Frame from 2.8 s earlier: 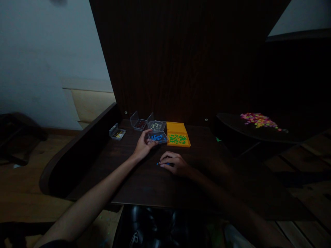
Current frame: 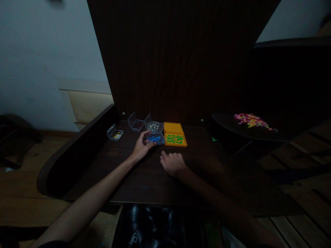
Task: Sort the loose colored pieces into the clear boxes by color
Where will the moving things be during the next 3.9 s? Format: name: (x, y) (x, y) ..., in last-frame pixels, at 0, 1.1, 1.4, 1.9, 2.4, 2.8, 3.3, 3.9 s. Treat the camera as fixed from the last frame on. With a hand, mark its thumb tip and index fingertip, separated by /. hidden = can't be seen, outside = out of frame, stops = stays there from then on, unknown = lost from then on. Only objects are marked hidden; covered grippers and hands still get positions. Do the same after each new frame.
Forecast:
clear plastic box of blue pieces: (155, 138) (155, 139) (155, 139) (155, 139) (156, 139) (160, 142) (168, 151) (168, 154)
left hand: (156, 143)/(151, 132) (156, 143)/(151, 132) (156, 143)/(151, 132) (157, 144)/(151, 133) (157, 145)/(152, 133) (161, 148)/(156, 136) (170, 159)/(166, 144) (172, 163)/(169, 147)
right hand: (160, 158)/(163, 156) (162, 157)/(166, 158) (163, 157)/(167, 158) (163, 156)/(168, 158) (165, 154)/(169, 157) (174, 145)/(174, 148) (171, 144)/(172, 148) (167, 151)/(169, 151)

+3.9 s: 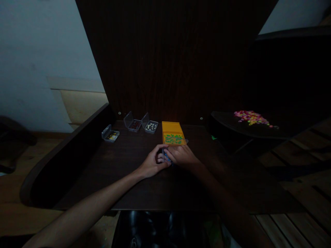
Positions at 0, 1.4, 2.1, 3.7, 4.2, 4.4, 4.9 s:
clear plastic box of blue pieces: (167, 156) (156, 139) (155, 138) (155, 138) (156, 140) stops
left hand: (171, 165)/(168, 148) (155, 144)/(149, 132) (154, 143)/(148, 132) (155, 144)/(149, 133) stops
right hand: (165, 152)/(168, 152) (162, 168)/(170, 158) (163, 153)/(168, 156) unknown

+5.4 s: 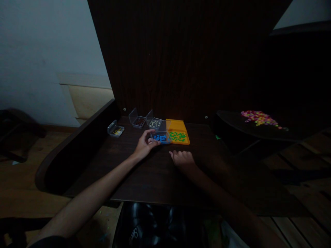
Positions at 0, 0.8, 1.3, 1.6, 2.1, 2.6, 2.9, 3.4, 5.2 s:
right hand: (171, 153)/(176, 156) (169, 153)/(173, 155) (171, 150)/(175, 151) (170, 153)/(174, 155) (170, 153)/(173, 152) (174, 153)/(174, 152) (177, 152)/(176, 154) (175, 160)/(171, 149) (178, 156)/(174, 158)

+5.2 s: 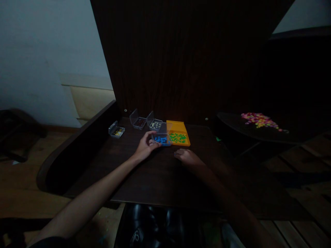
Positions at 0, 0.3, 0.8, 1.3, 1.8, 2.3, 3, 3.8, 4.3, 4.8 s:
clear plastic box of blue pieces: (161, 139) (161, 139) (161, 139) (161, 140) (162, 141) (162, 140) (166, 144) (165, 145) (162, 140) (156, 146)
left hand: (161, 145)/(156, 133) (161, 144)/(156, 133) (162, 145)/(157, 133) (162, 145)/(157, 134) (162, 146)/(158, 134) (162, 146)/(158, 134) (165, 150)/(161, 137) (165, 152)/(161, 137) (159, 147)/(152, 137) (151, 155)/(143, 144)
right hand: (178, 158)/(174, 159) (180, 157)/(174, 158) (181, 156)/(174, 157) (183, 159)/(173, 158) (181, 152)/(177, 154) (183, 158)/(174, 155) (176, 142)/(171, 144) (170, 144)/(161, 141) (183, 140)/(178, 138) (172, 153)/(173, 138)

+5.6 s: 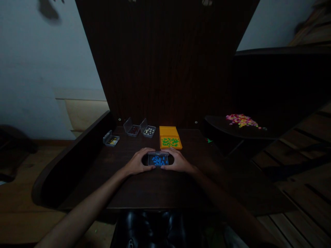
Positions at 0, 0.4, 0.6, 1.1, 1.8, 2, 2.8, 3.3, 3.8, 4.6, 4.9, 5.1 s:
left hand: (155, 167)/(156, 151) (154, 168)/(159, 155) (154, 168)/(158, 157) (154, 168)/(158, 157) (154, 168)/(158, 157) (157, 163)/(158, 151) (165, 149)/(161, 136) (166, 150)/(159, 134) (166, 149)/(160, 131) (167, 149)/(164, 139) (162, 138)/(164, 140) (158, 135)/(161, 139)
right hand: (162, 168)/(160, 151) (161, 168)/(157, 152) (160, 169)/(155, 153) (160, 167)/(155, 154) (162, 168)/(158, 153) (175, 144)/(172, 139) (178, 135)/(176, 133) (178, 135)/(178, 134) (179, 136)/(179, 136) (179, 137)/(176, 135) (167, 143)/(168, 137) (166, 146)/(167, 138)

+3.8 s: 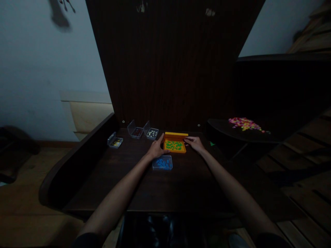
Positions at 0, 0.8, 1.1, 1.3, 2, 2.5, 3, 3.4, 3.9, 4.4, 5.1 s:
yellow hinged box of green pieces: (175, 144) (175, 145) (171, 144) (171, 144) (180, 135) (183, 134) (188, 135) stops
left hand: (170, 152)/(163, 133) (171, 151)/(167, 142) (166, 140)/(167, 143) (161, 137)/(165, 142) (157, 135)/(165, 144) (157, 135)/(165, 144) (165, 147)/(167, 148) (161, 172)/(167, 162) (161, 172)/(164, 157) (162, 173)/(163, 154) (163, 175)/(161, 152)
right hand: (182, 139)/(183, 139) (182, 140)/(179, 138) (171, 145)/(171, 140) (170, 148)/(170, 140) (180, 140)/(180, 133) (184, 138)/(183, 132) (173, 154)/(169, 146) (167, 171)/(162, 157) (167, 173)/(163, 157) (165, 172)/(161, 159) (163, 170)/(158, 160)

